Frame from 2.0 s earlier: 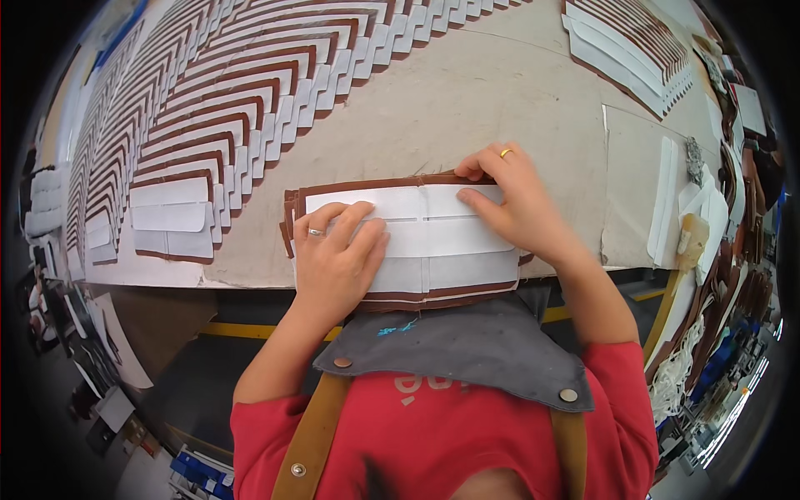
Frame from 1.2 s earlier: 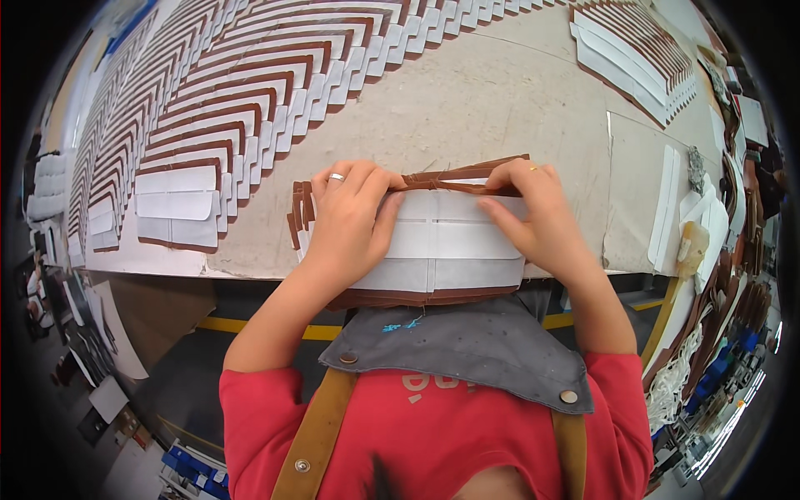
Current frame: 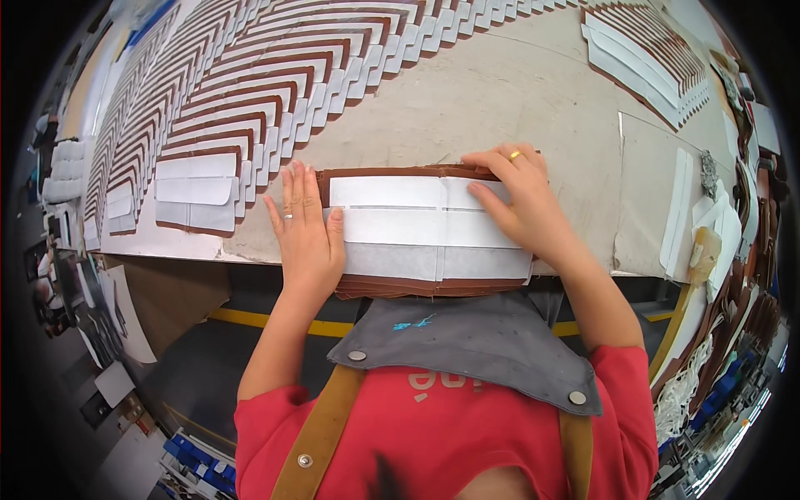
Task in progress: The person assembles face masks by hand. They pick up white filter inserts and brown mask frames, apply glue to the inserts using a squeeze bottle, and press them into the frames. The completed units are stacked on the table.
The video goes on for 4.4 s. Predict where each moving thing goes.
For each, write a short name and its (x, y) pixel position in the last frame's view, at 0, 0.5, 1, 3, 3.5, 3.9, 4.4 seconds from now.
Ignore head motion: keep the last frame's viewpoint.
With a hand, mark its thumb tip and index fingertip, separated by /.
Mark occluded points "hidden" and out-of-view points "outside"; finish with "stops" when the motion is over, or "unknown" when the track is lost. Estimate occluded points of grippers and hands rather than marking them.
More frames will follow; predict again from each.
brown-edged white mask panel: (431, 230) (447, 227) (485, 207) (622, 80) (622, 77) stops
white slotted insert: (678, 212) (678, 212) (678, 212) (678, 212) (678, 212) (681, 219) (739, 183)
left hand: (336, 208)/(309, 167) (345, 197)/(322, 151) (376, 145)/(368, 109) (575, 33)/(577, 23) (586, 62)/(589, 50) (598, 66)/(605, 50) (518, 150)/(527, 122)
right hand: (479, 186)/(472, 166) (508, 194)/(508, 193) (575, 224)/(575, 212) (677, 95)/(674, 92) (668, 89)/(668, 89) (671, 156)/(670, 157) (704, 150)/(699, 146)

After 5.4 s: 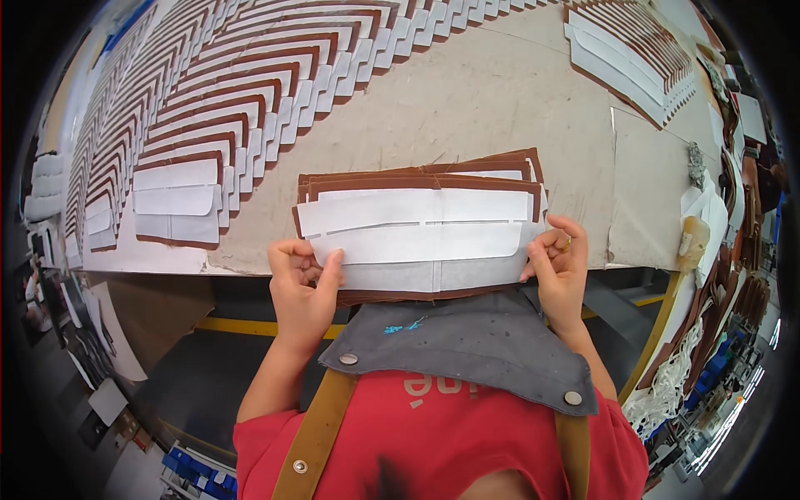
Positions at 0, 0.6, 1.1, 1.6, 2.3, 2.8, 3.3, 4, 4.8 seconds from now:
brown-edged white mask frame: (431, 240) (431, 240) (431, 240) (431, 240) (431, 240) (431, 240) (428, 237) (439, 239) (572, 163)
white slotted insert: (422, 225) (430, 220) (431, 220) (428, 221) (425, 221) (437, 220) (438, 223) (455, 238) (627, 174)
left hand: (338, 255)/(312, 250) (344, 253)/(323, 243) (341, 253)/(326, 242) (343, 246)/(341, 226) (336, 246)/(340, 221) (330, 245)/(335, 220) (395, 243)/(398, 231) (404, 197)/(414, 173) (585, 189)/(604, 169)
right hand: (530, 248)/(547, 217) (518, 243)/(533, 218) (520, 238)/(529, 221) (524, 238)/(519, 223) (529, 238)/(520, 222) (490, 254)/(481, 218) (497, 199)/(499, 182) (528, 209)/(518, 195) (649, 200)/(651, 185)

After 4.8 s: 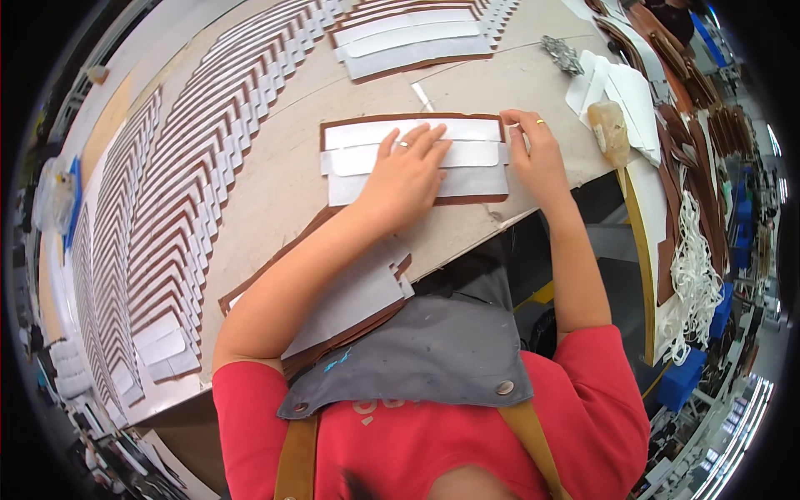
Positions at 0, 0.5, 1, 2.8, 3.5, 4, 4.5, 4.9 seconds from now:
brown-edged white mask frame: (412, 160) (413, 164) (412, 166) (414, 163) (402, 85) (407, 58) (407, 57) (408, 51)
white slotted insert: (412, 145) (411, 151) (410, 154) (413, 148) (400, 73) (404, 47) (402, 46) (402, 40)
left hand: (438, 173)/(444, 142) (477, 176)/(480, 146) (477, 180)/(481, 151) (320, 145)/(313, 118) (313, 84)/(302, 67) (327, 62)/(310, 44) (332, 59)/(317, 40) (302, 64)/(290, 51)
right hand: (516, 130)/(506, 116) (513, 149)/(500, 127) (513, 151)/(501, 130) (472, 130)/(471, 126) (476, 58)/(474, 57) (463, 29)/(474, 22) (472, 32)/(466, 24) (539, 38)/(535, 31)

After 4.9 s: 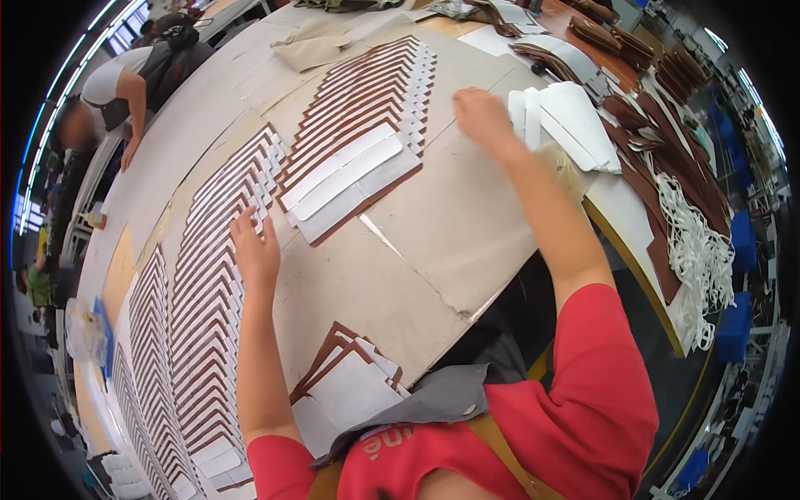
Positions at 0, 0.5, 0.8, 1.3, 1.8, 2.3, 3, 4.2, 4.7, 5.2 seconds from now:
white slotted insert: hidden hidden (510, 138) (531, 208) (388, 306) (397, 299) (386, 340) stops
white slotted insert: hidden hidden hidden hidden hidden hidden hidden (445, 244) (511, 199) (432, 272)
white slotted insert: hidden hidden hidden hidden hidden hidden hidden (409, 256) (216, 302) (373, 280)
left hand: (267, 219)/(254, 209) (290, 259)/(280, 245) (331, 278)/(321, 259) (405, 216)/(432, 195) (368, 286)/(364, 260) (385, 282)/(370, 255) (429, 276)/(423, 230) (411, 278)/(398, 248) (215, 309)/(205, 284) (374, 304)/(373, 275)
right hand: (461, 106)/(456, 99) (531, 114)/(533, 109) (516, 81)/(523, 70) (550, 191)/(567, 172) (452, 135)/(443, 128) (531, 76)/(524, 70) (472, 224)/(471, 216) (455, 259)/(462, 260) (513, 196)/(508, 199) (433, 269)/(439, 267)

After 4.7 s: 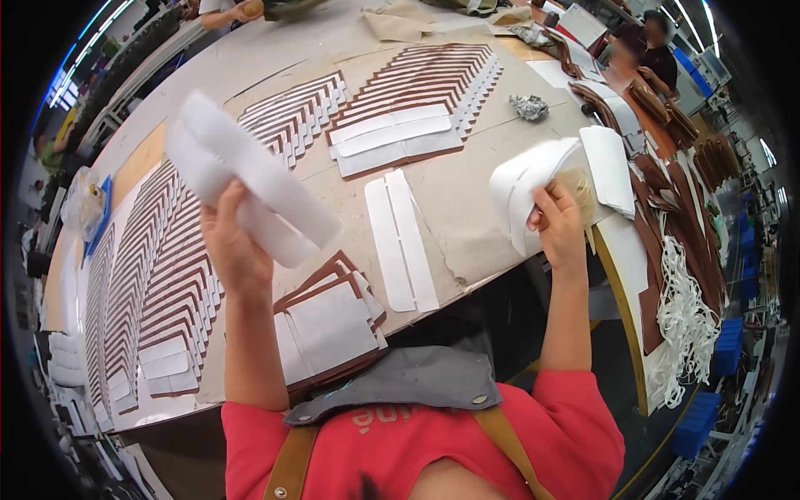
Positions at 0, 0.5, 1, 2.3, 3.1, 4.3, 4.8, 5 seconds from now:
white slotted insert: (531, 187) (449, 217) (470, 226) (480, 198) (485, 210) (463, 226) stops
white slotted insert: hidden (405, 215) (265, 235) (440, 233) stops
white slotted insert: (248, 179) (393, 213) (226, 116) (315, 211) (330, 217) (399, 239) (233, 243) (222, 252)
left hand: (245, 183)/(244, 162) (389, 229)/(394, 211) (236, 224)/(232, 187) (305, 218)/(309, 200) (319, 234)/(317, 207) (390, 268)/(381, 227) (217, 251)/(211, 220) (204, 255)/(203, 223)
right hand: (533, 189)/(528, 191) (449, 221)/(453, 223) (479, 200)/(475, 205) (457, 243)/(446, 222) (490, 224)/(479, 204) (428, 248)/(426, 254) (558, 176)/(581, 174) (558, 180)/(578, 179)

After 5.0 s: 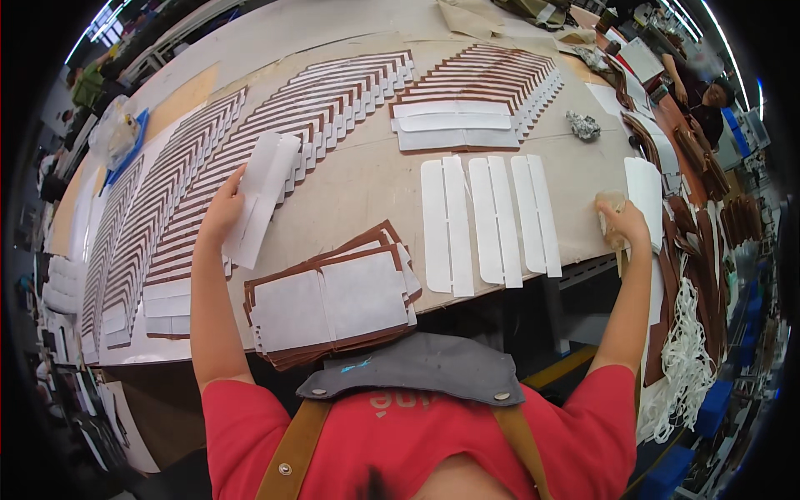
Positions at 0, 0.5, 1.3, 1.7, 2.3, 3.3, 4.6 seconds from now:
yellowish glue squeeze bottle: (612, 217) (580, 168) (498, 126) (500, 149) (506, 225) (505, 147) (511, 129)
left hand: (240, 196)/(246, 165) (401, 227)/(409, 205) (425, 238)/(430, 225) stops
right hand: (600, 204)/(617, 208) (606, 161)/(580, 157) (501, 119)/(508, 121) (505, 141)/(504, 139) (515, 217)/(510, 210) (506, 139)/(506, 138) (504, 132)/(526, 118)

